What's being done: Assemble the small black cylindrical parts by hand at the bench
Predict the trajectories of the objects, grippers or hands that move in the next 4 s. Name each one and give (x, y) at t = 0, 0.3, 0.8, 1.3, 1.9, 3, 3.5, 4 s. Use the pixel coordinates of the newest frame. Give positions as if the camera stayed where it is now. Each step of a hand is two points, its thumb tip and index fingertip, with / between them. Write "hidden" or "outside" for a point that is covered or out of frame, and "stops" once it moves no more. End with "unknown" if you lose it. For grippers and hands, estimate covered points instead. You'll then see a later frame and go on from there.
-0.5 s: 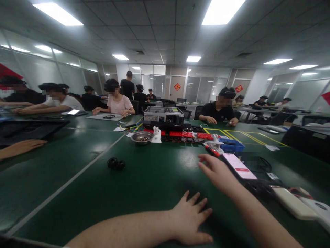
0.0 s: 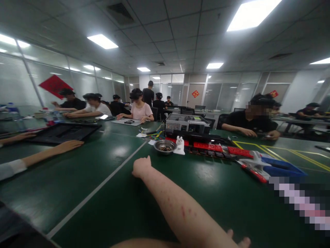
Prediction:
small black cylindrical part: (167, 166) (179, 161) (233, 202) (228, 217) (235, 211) (227, 207) (231, 206) (226, 202)
right hand: (124, 173)/(128, 165) (169, 163)/(169, 159) (223, 199)/(223, 198) (220, 197)/(213, 205) (224, 196)/(226, 214) (225, 216)/(218, 192) (224, 207)/(219, 201) (231, 198)/(223, 195)

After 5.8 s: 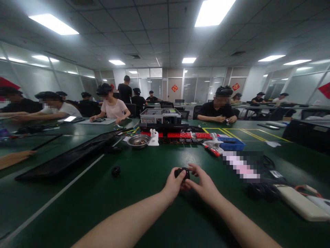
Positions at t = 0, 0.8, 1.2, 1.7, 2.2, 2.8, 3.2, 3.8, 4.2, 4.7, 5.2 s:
left hand: (178, 169)/(175, 169) (177, 172)/(174, 169) (179, 174)/(176, 170) (174, 168)/(175, 168) (178, 175)/(175, 168) (175, 168)/(174, 170) (179, 176)/(177, 171) (177, 173)/(173, 168) (172, 166)/(175, 170) (177, 174)/(174, 169) (178, 171)/(173, 170)
right hand: (182, 175)/(182, 164) (182, 176)/(179, 171) (184, 170)/(182, 178) (180, 181)/(178, 170) (183, 171)/(182, 182) (182, 177)/(180, 166) (180, 175)/(182, 183) (183, 170)/(181, 181) (182, 180)/(177, 167) (184, 171)/(183, 181) (181, 176)/(181, 172)

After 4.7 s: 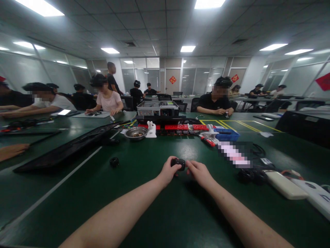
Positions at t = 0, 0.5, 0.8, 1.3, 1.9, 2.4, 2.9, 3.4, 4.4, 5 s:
right hand: (179, 160)/(179, 168) (177, 164)/(177, 160) (178, 160)/(178, 171) (176, 166)/(175, 156) (176, 168)/(175, 160) (181, 158)/(180, 170) (176, 169)/(174, 158) (177, 163)/(177, 170) (175, 166)/(175, 168) (180, 160)/(179, 166)

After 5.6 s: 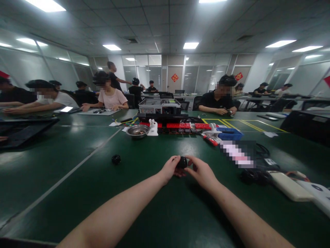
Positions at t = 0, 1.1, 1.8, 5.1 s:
left hand: (172, 155)/(174, 157) (174, 156)/(173, 157) (169, 152)/(169, 154) (175, 163)/(173, 156)
right hand: (179, 167)/(178, 156) (180, 162)/(179, 157) (174, 162)/(172, 155) unknown

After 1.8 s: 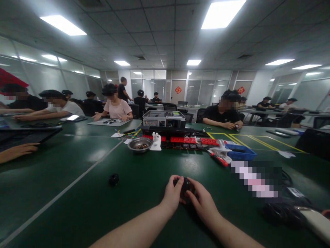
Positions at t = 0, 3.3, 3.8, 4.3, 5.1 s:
left hand: (175, 176)/(174, 177) (182, 190)/(179, 180) unknown

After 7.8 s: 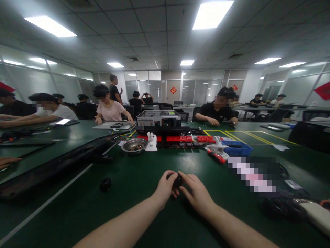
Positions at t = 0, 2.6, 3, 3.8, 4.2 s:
small black cylindrical part: (177, 180) (180, 188) stops
left hand: (169, 170)/(168, 173) (178, 183)/(176, 180) stops

